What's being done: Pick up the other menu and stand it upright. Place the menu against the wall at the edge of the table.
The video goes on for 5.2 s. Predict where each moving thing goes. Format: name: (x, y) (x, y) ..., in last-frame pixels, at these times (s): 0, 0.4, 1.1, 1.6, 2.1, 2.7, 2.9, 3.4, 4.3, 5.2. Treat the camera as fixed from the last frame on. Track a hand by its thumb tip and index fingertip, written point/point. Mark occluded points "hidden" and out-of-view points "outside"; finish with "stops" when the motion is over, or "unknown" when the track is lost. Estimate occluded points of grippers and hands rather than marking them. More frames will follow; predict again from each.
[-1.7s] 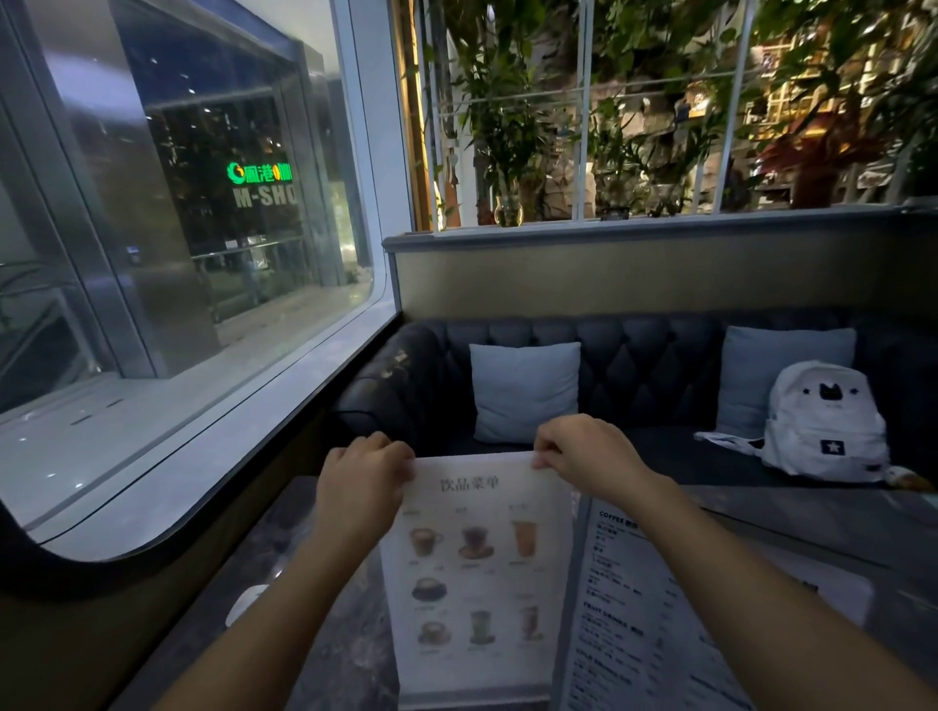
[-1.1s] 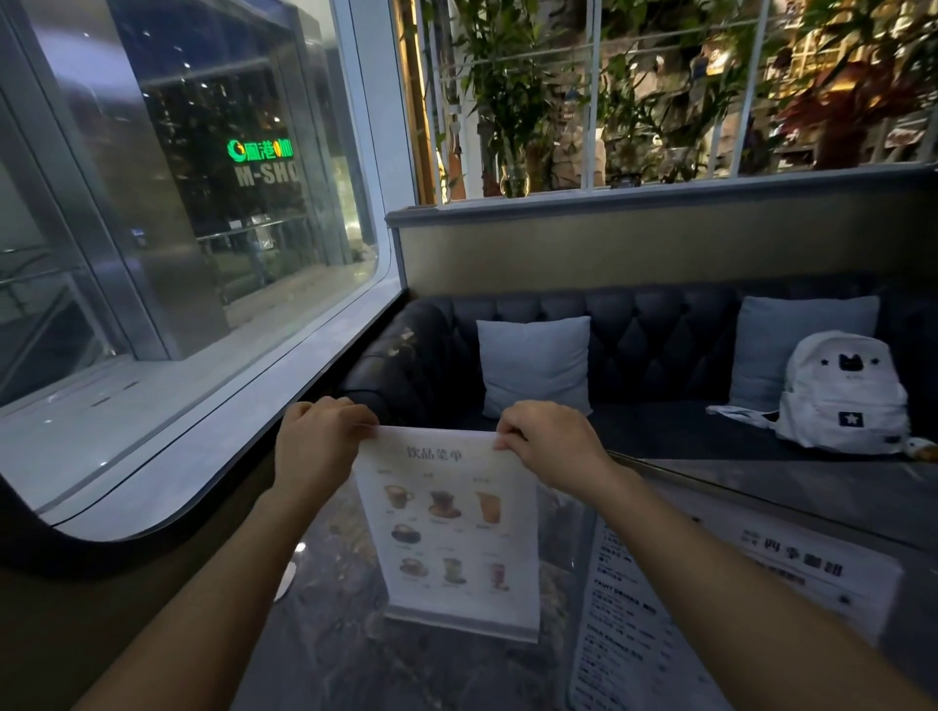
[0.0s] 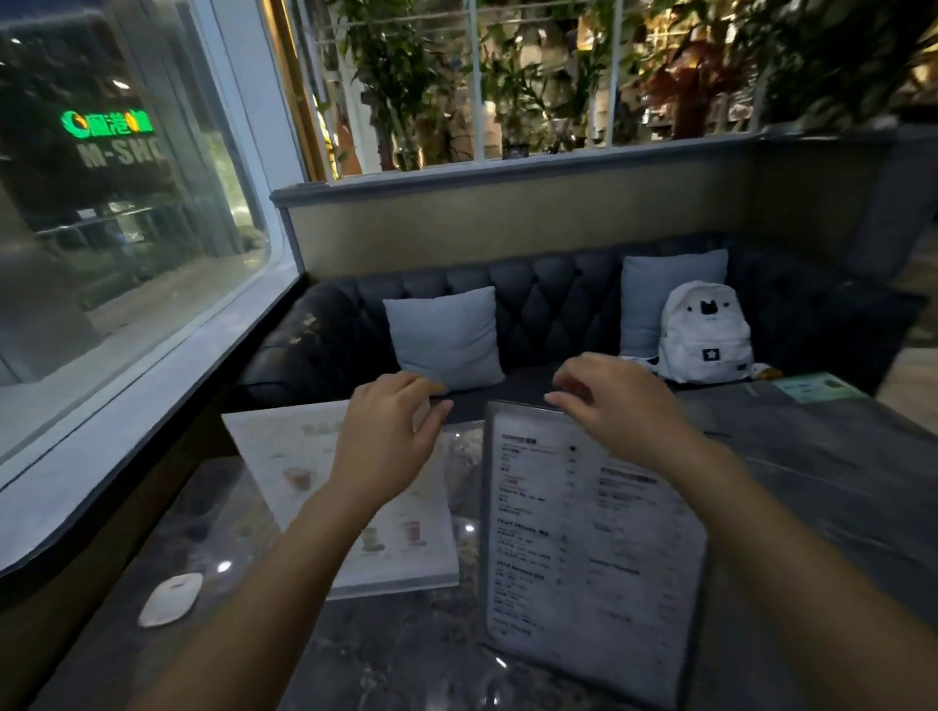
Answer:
text menu with gray border: (589, 550) (626, 561) (608, 553) (593, 553) (586, 555) (581, 545) (580, 542) (570, 553) outside outside
left hand: (443, 399)/(441, 393) (520, 406)/(521, 397) (496, 420)/(499, 413) (493, 426)/(493, 425) (493, 469)/(461, 429) (489, 583)/(497, 571) (490, 590)/(493, 572) (477, 601)/(485, 584) outside outside
right hand: (544, 388)/(557, 387) (706, 439)/(710, 433) (684, 418)/(680, 411) (678, 413)/(673, 401) (692, 454)/(690, 436) (692, 557)/(684, 556) (688, 558)/(682, 557) (680, 564)/(674, 565) (292, 630)/(284, 634) outside

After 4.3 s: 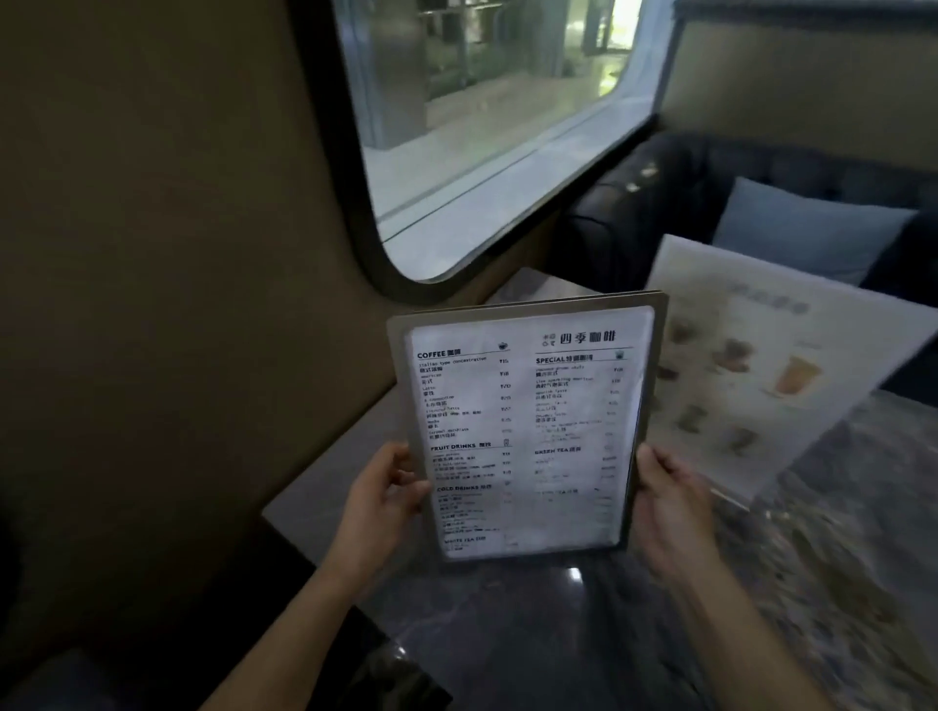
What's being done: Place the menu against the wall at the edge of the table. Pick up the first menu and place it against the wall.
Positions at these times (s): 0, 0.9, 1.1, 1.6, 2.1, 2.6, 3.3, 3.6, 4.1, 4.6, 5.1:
text menu with gray border: (525, 435) (382, 432) (377, 435) (375, 438) (358, 425) (324, 414) (296, 416) (299, 406) stops
left hand: (427, 483)/(432, 464) (281, 508)/(270, 485) (284, 515)/(258, 488) (320, 557)/(318, 541) (317, 552)/(305, 543) (292, 532)/(280, 531) (294, 529)/(292, 539) (301, 520)/(298, 541) (516, 453)/(499, 461) (636, 397)/(612, 394) (642, 342)/(654, 333)
right hand: (634, 450)/(621, 447) (452, 400)/(447, 404) (457, 441)/(458, 438) (456, 499)/(452, 472) (435, 465)/(437, 438) (408, 458)/(406, 419) (415, 445)/(421, 418) (446, 446)/(454, 415) (612, 465)/(617, 444) (832, 497)/(840, 483) (804, 426)/(787, 423)

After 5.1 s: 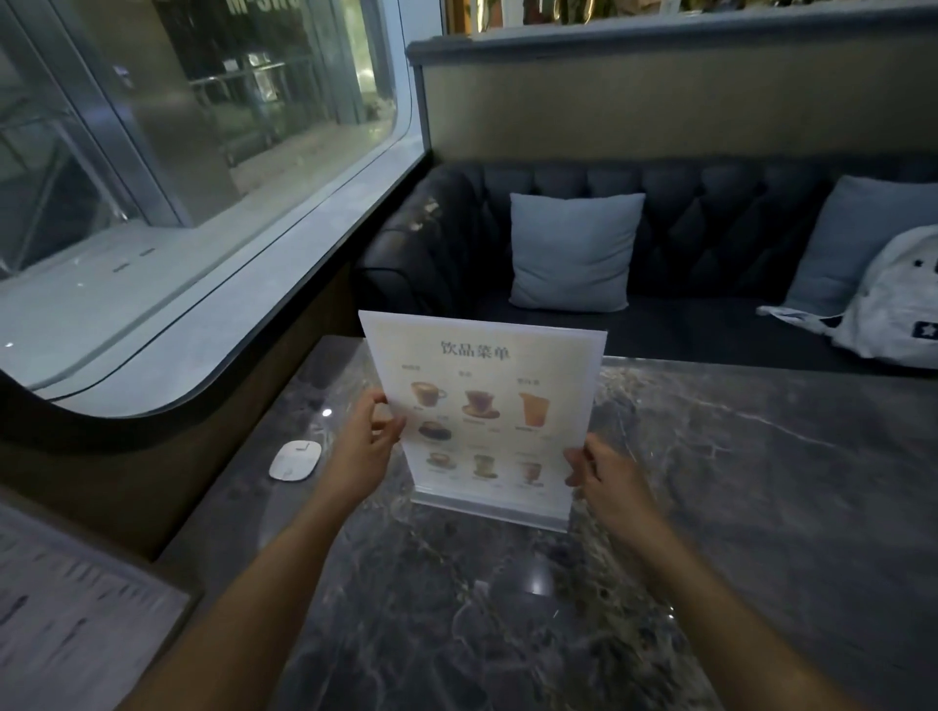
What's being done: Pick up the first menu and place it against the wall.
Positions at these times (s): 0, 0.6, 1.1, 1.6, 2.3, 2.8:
illustrated drinks menu in acrylic stand: (479, 422) (418, 413) (264, 408) (176, 403) (137, 416) (135, 413)
left hand: (402, 412)/(406, 402) (323, 415)/(337, 415) (146, 441)/(158, 433) (56, 472)/(65, 456) (56, 477)/(58, 469) (38, 473)/(49, 469)
right hand: (569, 446)/(560, 444) (522, 413)/(520, 426) (377, 383)/(374, 396) (286, 370)/(275, 377) (207, 366)/(207, 375) (207, 368)/(216, 376)

